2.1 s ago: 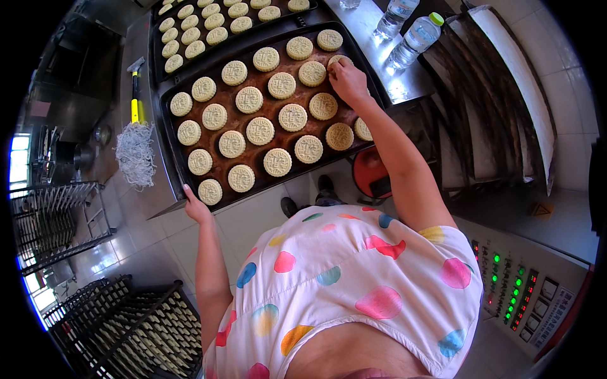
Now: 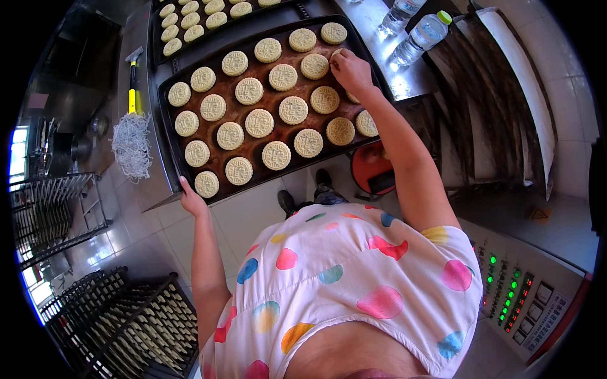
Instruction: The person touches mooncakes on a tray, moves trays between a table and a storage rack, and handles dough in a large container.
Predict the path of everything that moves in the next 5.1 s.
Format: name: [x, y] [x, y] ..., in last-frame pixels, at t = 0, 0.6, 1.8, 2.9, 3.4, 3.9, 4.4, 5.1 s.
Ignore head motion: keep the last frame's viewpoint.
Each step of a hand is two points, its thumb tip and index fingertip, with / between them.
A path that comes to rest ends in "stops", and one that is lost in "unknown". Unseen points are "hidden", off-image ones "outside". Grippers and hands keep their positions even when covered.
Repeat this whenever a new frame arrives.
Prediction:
left hand: [182, 178]/[190, 182] [181, 177]/[190, 182] [182, 177]/[190, 183] [182, 177]/[190, 182] [183, 175]/[191, 181] [217, 192]/[221, 188] [202, 193]/[204, 192] [206, 187]/[208, 184]
right hand: [334, 65]/[336, 62] [333, 66]/[338, 62] [331, 64]/[335, 61] [360, 85]/[365, 81] [396, 223]/[394, 216] [367, 139]/[364, 136] [355, 136]/[353, 134] [356, 133]/[354, 128]

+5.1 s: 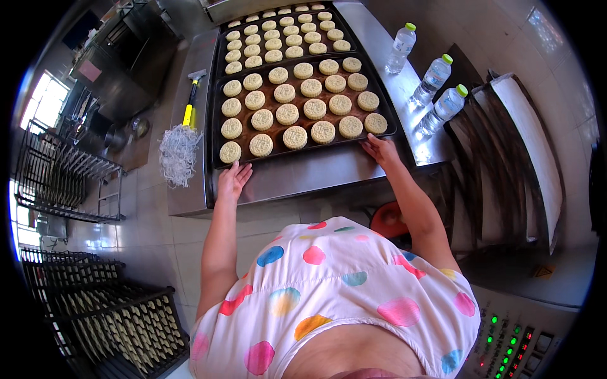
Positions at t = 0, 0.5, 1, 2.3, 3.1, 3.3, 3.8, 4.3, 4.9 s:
left hand: [237, 162]/[239, 163] [241, 160]/[245, 163] [282, 200]/[276, 190] [258, 281]/[254, 279] [169, 338]/[172, 335] [150, 355]/[153, 352] unknown
right hand: [368, 135]/[368, 133] [371, 132]/[371, 132] [376, 165]/[371, 164] [284, 217]/[284, 221] [146, 294]/[150, 296] [114, 311]/[118, 312] unknown

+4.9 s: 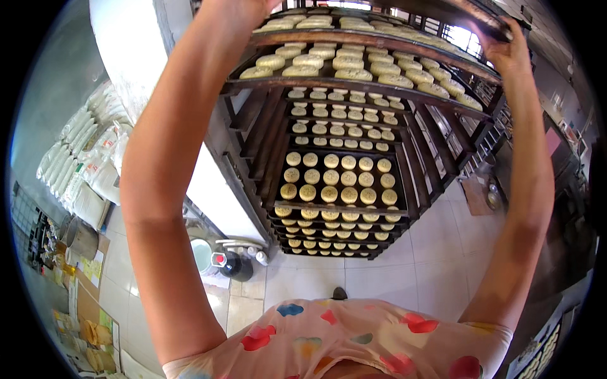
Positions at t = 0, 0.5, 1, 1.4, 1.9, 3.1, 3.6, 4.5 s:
dark baking tray of mooncakes: [389, 3] [352, 29] [454, 257] [474, 366] [451, 348] [470, 311] [453, 290] [459, 276]
left hand: outside [87, 47]/[169, 12] [187, 149]/[233, 116] [388, 247]/[420, 244] [305, 245]/[356, 244] [335, 214]/[381, 225] [306, 258]/[325, 268] [319, 237]/[322, 245]

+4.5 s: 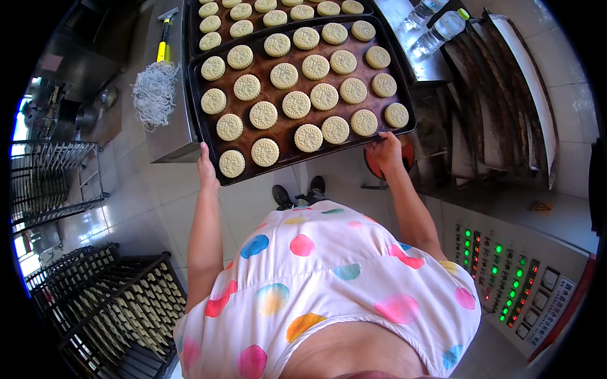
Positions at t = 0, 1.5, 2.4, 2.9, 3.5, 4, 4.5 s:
right hand: [382, 133]/[375, 125] [281, 109]/[281, 86] [340, 94]/[335, 70] [343, 90]/[344, 70] [313, 100]/[307, 79] [317, 96]/[313, 74] [335, 65]/[331, 42]

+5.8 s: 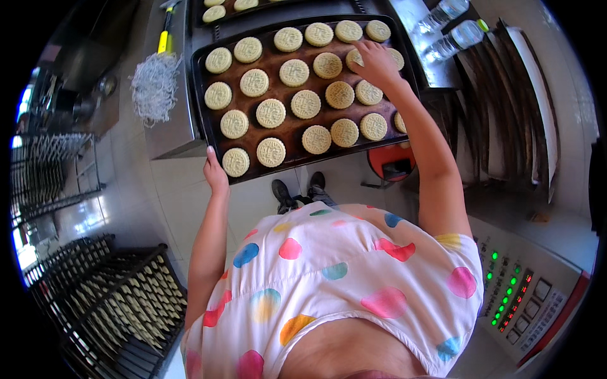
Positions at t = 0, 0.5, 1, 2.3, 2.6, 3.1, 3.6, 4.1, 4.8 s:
dark baking tray of mooncakes: [305, 88] [307, 88] [308, 86] [314, 83] [307, 56] [304, 45] [303, 42] stops
left hand: [209, 148]/[218, 150] [212, 145]/[220, 147] [214, 143]/[222, 145] [251, 175]/[252, 167] [236, 144]/[235, 141] [235, 127]/[236, 127] [234, 120]/[237, 121] [237, 115]/[241, 117] [238, 122]/[242, 127]
right hand: [354, 65]/[355, 48] [308, 153]/[310, 125] [308, 150]/[311, 126] [392, 143]/[391, 135] [389, 112]/[388, 109] [383, 96]/[382, 95] [382, 88]/[378, 87] [380, 80]/[375, 79] [371, 97]/[365, 94]

